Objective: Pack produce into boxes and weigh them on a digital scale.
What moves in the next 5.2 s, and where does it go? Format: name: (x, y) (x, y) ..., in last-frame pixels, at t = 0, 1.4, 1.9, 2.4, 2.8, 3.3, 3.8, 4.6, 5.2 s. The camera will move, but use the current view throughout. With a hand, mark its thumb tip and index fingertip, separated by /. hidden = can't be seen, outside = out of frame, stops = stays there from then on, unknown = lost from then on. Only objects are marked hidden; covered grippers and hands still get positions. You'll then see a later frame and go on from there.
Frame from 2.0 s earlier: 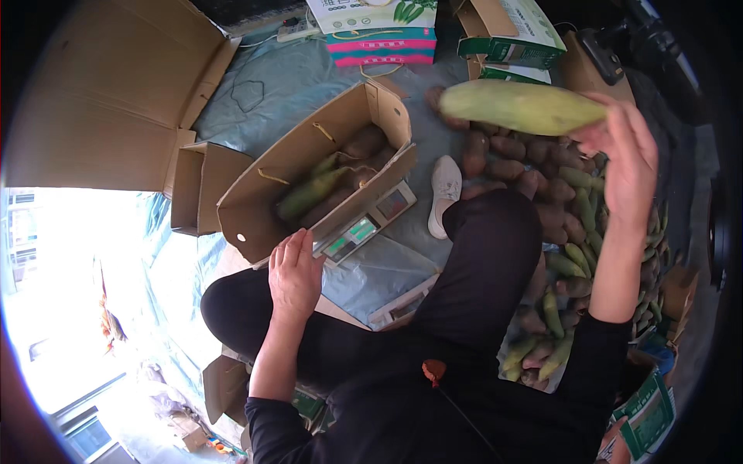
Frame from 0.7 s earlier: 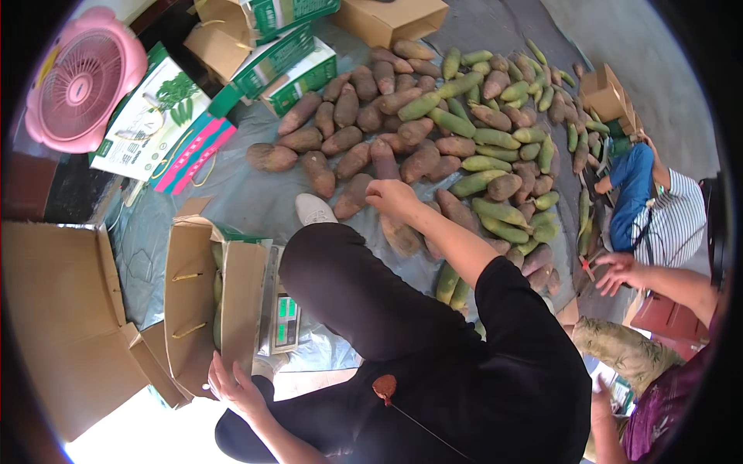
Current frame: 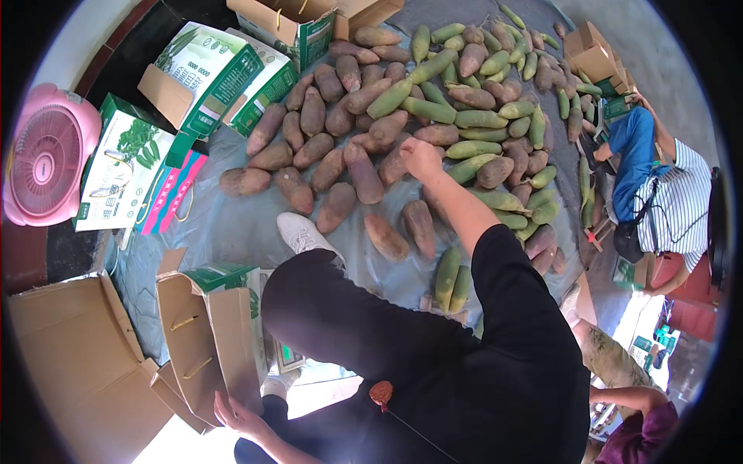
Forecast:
thick green radish: (390, 99) (393, 104) (390, 100) (173, 212) (192, 290) (211, 337) stops
left hand: (228, 401)/(216, 393) (219, 395)/(212, 392) (224, 407)/(214, 400) (257, 399)/(241, 395) (251, 403)/(240, 396) (238, 400)/(228, 392) (238, 399)/(229, 393) (228, 404)/(220, 397) (228, 407)/(219, 400)
right hand: (404, 151)/(404, 151) (397, 113)/(391, 99) (424, 90)/(414, 90) (144, 291)/(111, 233) (194, 408)/(174, 395) (353, 246)/(352, 239) (454, 243)/(454, 241) (503, 207)/(504, 202) (515, 248)/(516, 244)

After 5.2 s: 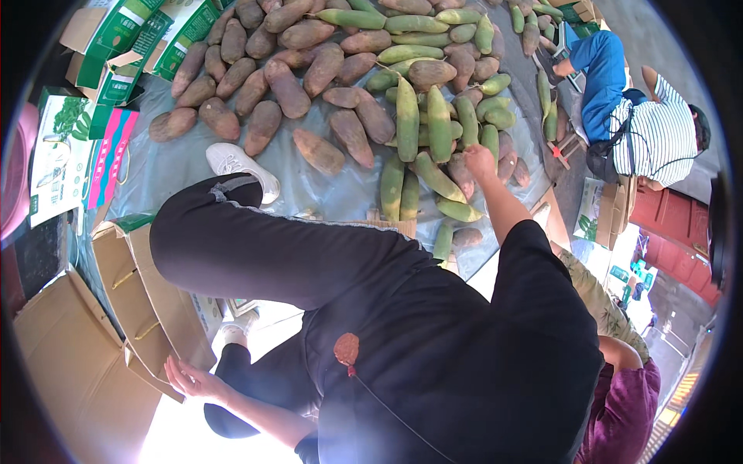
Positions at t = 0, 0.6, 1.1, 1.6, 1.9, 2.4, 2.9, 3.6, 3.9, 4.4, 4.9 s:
open cardboard radish box with yellow handles: (149, 304) (149, 304) (149, 304) (149, 304) (149, 304) (149, 304) (149, 304) (149, 304) (149, 304) (149, 304) (172, 343)
long green radish: hidden hidden hidden hidden hidden (369, 156) (72, 276) (153, 346) stops
left hand: (178, 363)/(169, 357) (179, 368)/(171, 361) (183, 365)/(173, 360) (187, 369)/(175, 365) (191, 360)/(178, 357) (200, 356)/(183, 354) (196, 363)/(184, 361) (189, 368)/(180, 364) (191, 379)/(183, 376) (226, 422)/(219, 423) (197, 410)/(183, 410)
right hand: (466, 152)/(467, 149) (421, 203)/(422, 204) (420, 169)/(419, 151) (419, 181)/(418, 166) (423, 194)/(414, 184) (381, 152)/(368, 124) (48, 218)/(44, 187) (303, 94)/(299, 85) (345, 142)/(344, 140) (366, 158)/(364, 159) (344, 166)/(345, 170)

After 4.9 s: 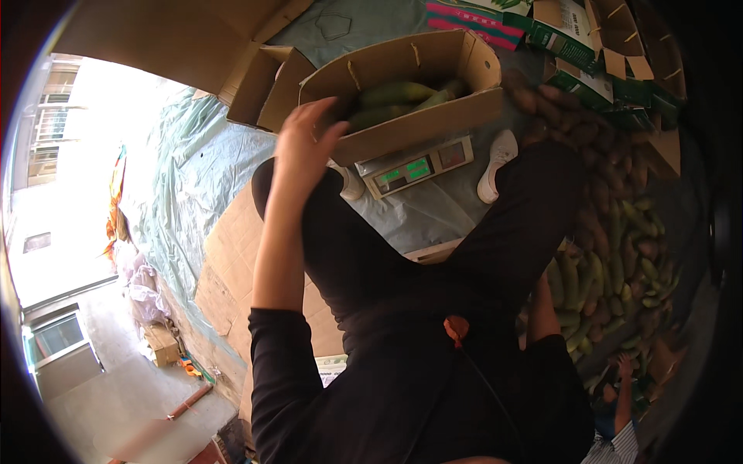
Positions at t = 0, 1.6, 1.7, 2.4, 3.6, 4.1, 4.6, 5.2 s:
green and white radish carton with long flap: hidden (620, 434) (620, 434) (620, 434) (617, 416) (656, 346) hidden (581, 136)
left hand: (338, 124)/(330, 102) (271, 239)/(266, 234) (269, 235)/(263, 230) (384, 111)/(393, 97) (465, 115)/(477, 106) (506, 122)/(521, 115) (418, 3)/outside (422, 63)/(437, 49)
right hand: (538, 268)/(532, 267) (526, 257)/(526, 258) (525, 254)/(524, 255) (539, 267)/(543, 264) (628, 400)/(645, 415) (656, 382)/(661, 385) unknown

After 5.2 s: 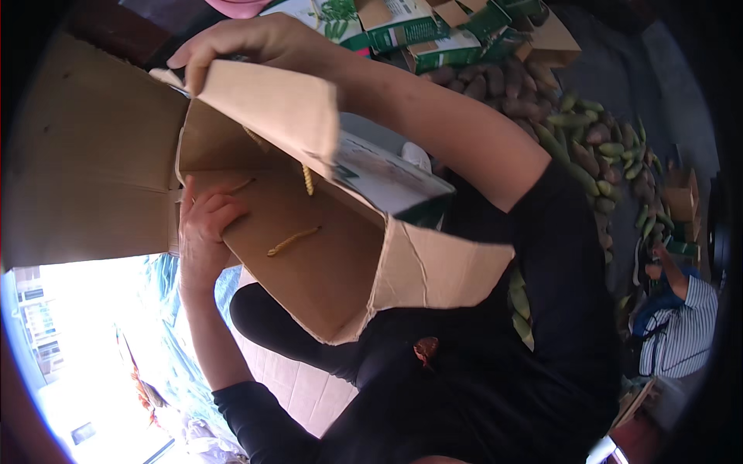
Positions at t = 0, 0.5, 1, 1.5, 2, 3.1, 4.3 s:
green and white radish carton with long flap: (319, 209) (267, 171) (291, 185) (291, 178) (286, 181) (298, 177) (298, 177)
yellowish green radish: (503, 194) (503, 194) (503, 194) (492, 188) (468, 133) hidden hidden
left hand: (236, 218)/(237, 201) (271, 222)/(264, 216) (295, 218)/(288, 206) (296, 224)/(290, 217) (309, 229)/(304, 224) (305, 229)/(298, 226) (295, 226)/(290, 217)
right hand: (214, 83)/(198, 87) (496, 89)/(492, 80) (474, 251)/(475, 247) (490, 202)/(494, 185) (492, 145)/(494, 122) (339, 144)/(331, 123) (539, 276)/(542, 272)

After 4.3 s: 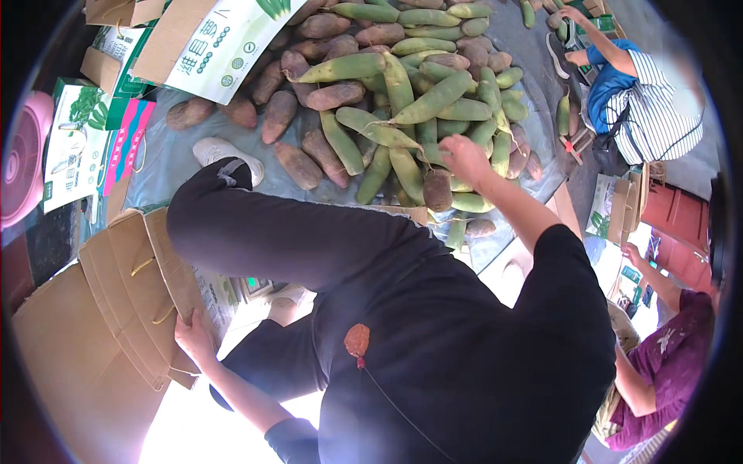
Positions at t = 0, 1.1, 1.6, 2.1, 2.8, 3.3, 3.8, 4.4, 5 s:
reddish-brown radish: (438, 189) (389, 109) (313, 47) stops
tapered green radish: (345, 67) (345, 67) (345, 67) (345, 67) (345, 67) (337, 75) (341, 71) (137, 284) hidden
left hand: (195, 311)/(189, 306) (200, 315)/(193, 309) (196, 314)/(188, 308) (198, 315)/(189, 307) (197, 314)/(188, 308) (202, 316)/(195, 312) (214, 312)/(210, 308) (207, 310)/(201, 309) (203, 311)/(198, 311)
right hand: (443, 156)/(446, 149) (389, 96)/(381, 101) (378, 135)/(386, 143) (378, 165)/(371, 157) (372, 163)/(365, 157) (375, 83)/(370, 65) (368, 82)/(370, 55) (146, 252)/(134, 246) (116, 254)/(113, 246)

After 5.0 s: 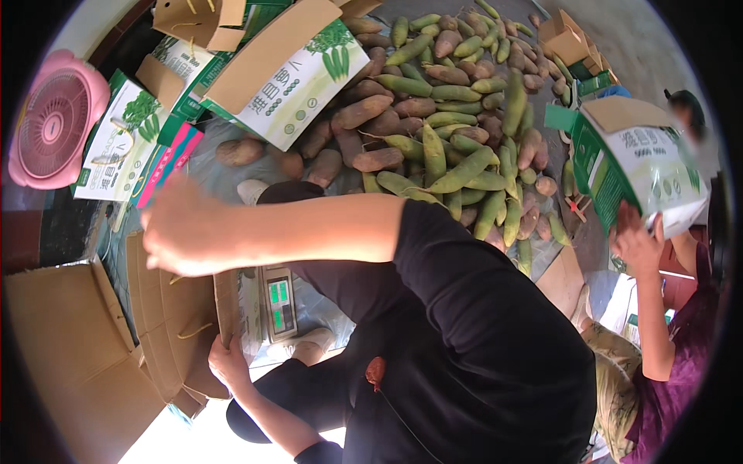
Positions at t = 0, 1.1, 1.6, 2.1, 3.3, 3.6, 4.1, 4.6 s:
long green radish: (463, 172) (473, 168) (461, 139) (154, 263) hidden hidden hidden hidden
right hand: (177, 249)/(175, 241) (437, 188)/(435, 184) (483, 111)/(480, 104) (179, 180)/(174, 172) (393, 214)/(390, 209) (401, 218)/(398, 212) (448, 201)/(447, 199) (458, 193)/(457, 191)

